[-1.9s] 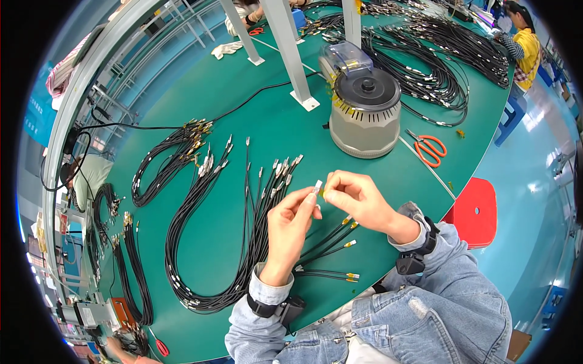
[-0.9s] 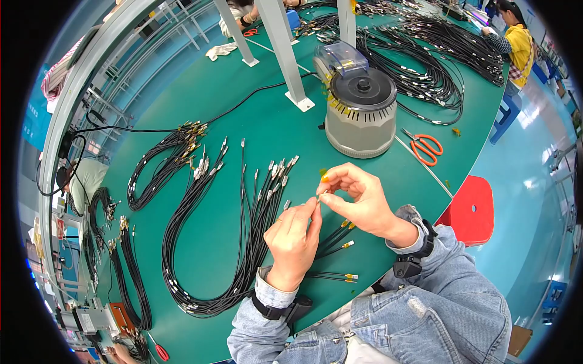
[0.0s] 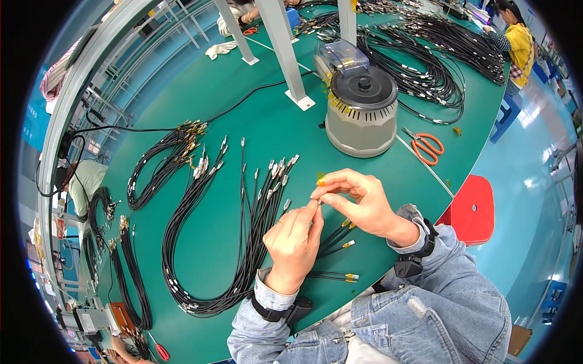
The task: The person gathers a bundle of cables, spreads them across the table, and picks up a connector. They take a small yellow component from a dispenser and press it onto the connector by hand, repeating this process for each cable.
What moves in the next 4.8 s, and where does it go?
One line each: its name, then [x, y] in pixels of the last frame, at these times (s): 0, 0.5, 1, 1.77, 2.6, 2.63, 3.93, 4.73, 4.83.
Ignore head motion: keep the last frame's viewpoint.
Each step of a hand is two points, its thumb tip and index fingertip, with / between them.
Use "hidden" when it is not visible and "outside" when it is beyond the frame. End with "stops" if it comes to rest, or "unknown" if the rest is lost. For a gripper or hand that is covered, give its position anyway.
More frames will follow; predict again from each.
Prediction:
small yellow tape piece: [321, 180] [323, 173] [316, 199] stops
right hand: [326, 199]/[321, 185] [328, 193]/[323, 179] [322, 208]/[326, 210] [322, 205]/[331, 210] [322, 208]/[331, 211] [322, 208]/[331, 211] [322, 206]/[326, 207] [324, 204]/[325, 203] [324, 205]/[323, 203]

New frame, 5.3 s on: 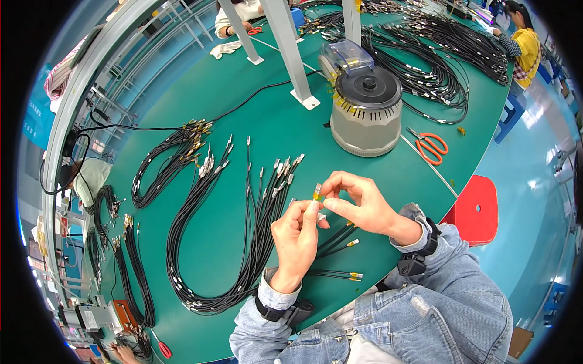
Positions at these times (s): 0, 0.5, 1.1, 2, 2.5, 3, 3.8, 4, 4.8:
black cable with metal connector: [315, 196] [320, 195] [320, 195] [323, 197] [334, 198] [363, 224] stops
black cable with metal connector: hidden hidden hidden [291, 205] [291, 205] [291, 205] [291, 208] [293, 214] [298, 223]
small yellow tape piece: [315, 196] [320, 196] [320, 196] [322, 197] [333, 197] [369, 222] stops
small yellow tape piece: hidden hidden hidden hidden hidden [350, 108] [312, 179] [304, 201] [301, 207]
left hand: [313, 205]/[320, 208] [318, 205]/[321, 207] [316, 204]/[321, 207] [315, 203]/[332, 217] [329, 207]/[335, 210] [288, 220]/[282, 213] [288, 222]/[285, 219] [292, 220]/[293, 218] [299, 228]/[297, 225]
right hand: [328, 204]/[324, 196] [328, 203]/[330, 203] [329, 201]/[332, 203] [327, 195]/[324, 200] [344, 163]/[335, 167] [358, 108]/[351, 116] [319, 179]/[319, 181] [307, 213]/[307, 206] [304, 216]/[303, 209]

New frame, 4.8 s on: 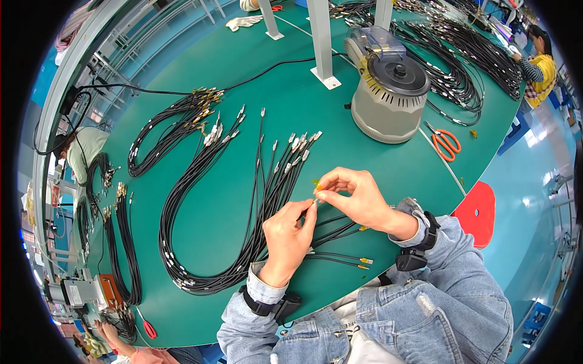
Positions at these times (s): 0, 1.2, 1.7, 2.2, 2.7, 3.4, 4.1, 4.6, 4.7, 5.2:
black cable with metal connector: [314, 200] [313, 198] [308, 196] [308, 196] [310, 196] [303, 198] [306, 197] stops
small yellow tape piece: [317, 185] [319, 175] [311, 199] stops
left hand: [313, 207]/[310, 203] [312, 205]/[312, 201] [304, 204]/[311, 197] [305, 204]/[310, 197] [305, 206]/[310, 197] [295, 198]/[305, 207] [302, 203]/[303, 207] stops
right hand: [320, 194]/[319, 187] [322, 192]/[320, 184] [316, 205]/[321, 206] stops

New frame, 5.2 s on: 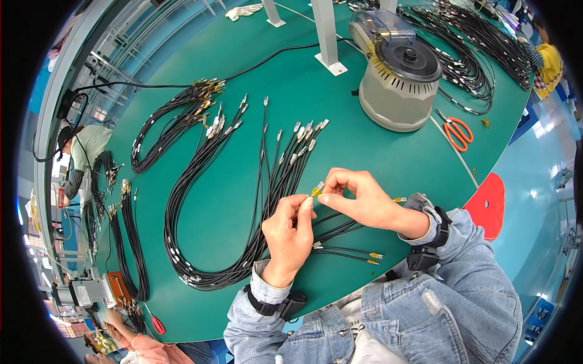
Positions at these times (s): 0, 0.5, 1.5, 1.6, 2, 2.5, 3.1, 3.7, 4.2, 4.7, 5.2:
black cable with metal connector: [315, 191] [317, 195] [311, 191] [312, 193] [313, 202] [344, 214] [349, 209] stops
black cable with metal connector: hidden hidden hidden hidden hidden hidden hidden hidden hidden [282, 175] [320, 173]
small yellow tape piece: [316, 192] [318, 195] [311, 192] [312, 193] [313, 202] [345, 213] [350, 210] stops
small yellow tape piece: hidden hidden hidden hidden hidden hidden [380, 67] [383, 66] [357, 102] [330, 142] [330, 157]
left hand: [309, 200]/[306, 200] [309, 201]/[311, 204] [300, 195]/[311, 204] [302, 195]/[312, 208] [310, 204]/[318, 220] [337, 216]/[336, 216] [323, 202]/[320, 200] [311, 195]/[309, 194] [298, 190]/[293, 179] [288, 181]/[278, 170] [312, 178]/[312, 169]
right hand: [322, 199]/[327, 201] [322, 199]/[325, 199] [318, 197]/[318, 196] [318, 196]/[319, 197] [318, 203]/[317, 202] [353, 136]/[343, 143] [390, 72]/[381, 76] [393, 70]/[384, 67] [422, 57]/[423, 42] [338, 152]/[328, 146] [336, 164]/[329, 162]

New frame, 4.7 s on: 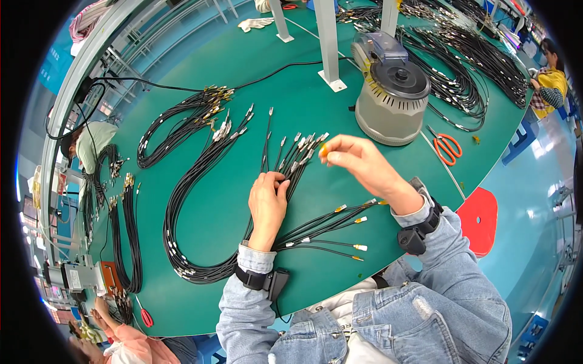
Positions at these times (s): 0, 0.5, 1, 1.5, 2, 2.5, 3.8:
black cable with metal connector: [281, 180] [315, 178] [306, 180] [309, 181] [311, 181] [311, 184] [307, 181]
small yellow tape piece: [324, 149] [323, 162] [309, 186] [309, 183] [310, 183] [312, 185] [312, 190]
left hand: [285, 186]/[277, 175] [307, 182]/[308, 175] [301, 189]/[306, 181] [304, 189]/[308, 181] [306, 190]/[310, 181] [307, 189]/[310, 189] [300, 185]/[305, 185]
right hand: [331, 158]/[323, 153] [328, 169]/[323, 168] [311, 190]/[314, 193] [313, 186]/[321, 192] [314, 186]/[322, 193] [315, 189]/[319, 192] [315, 194]/[320, 197]

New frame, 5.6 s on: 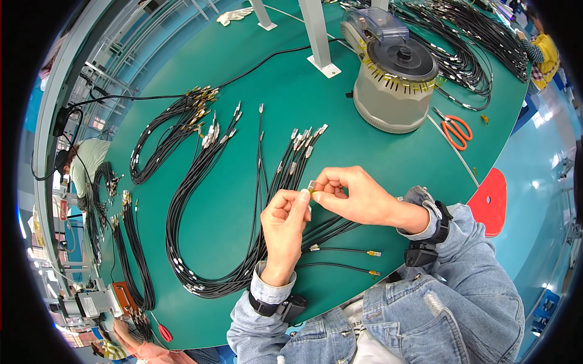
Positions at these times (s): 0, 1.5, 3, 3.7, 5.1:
right hand: [318, 197]/[321, 197] [315, 194]/[319, 196] [315, 193]/[317, 195] [315, 193]/[312, 194] [321, 186]/[309, 182]

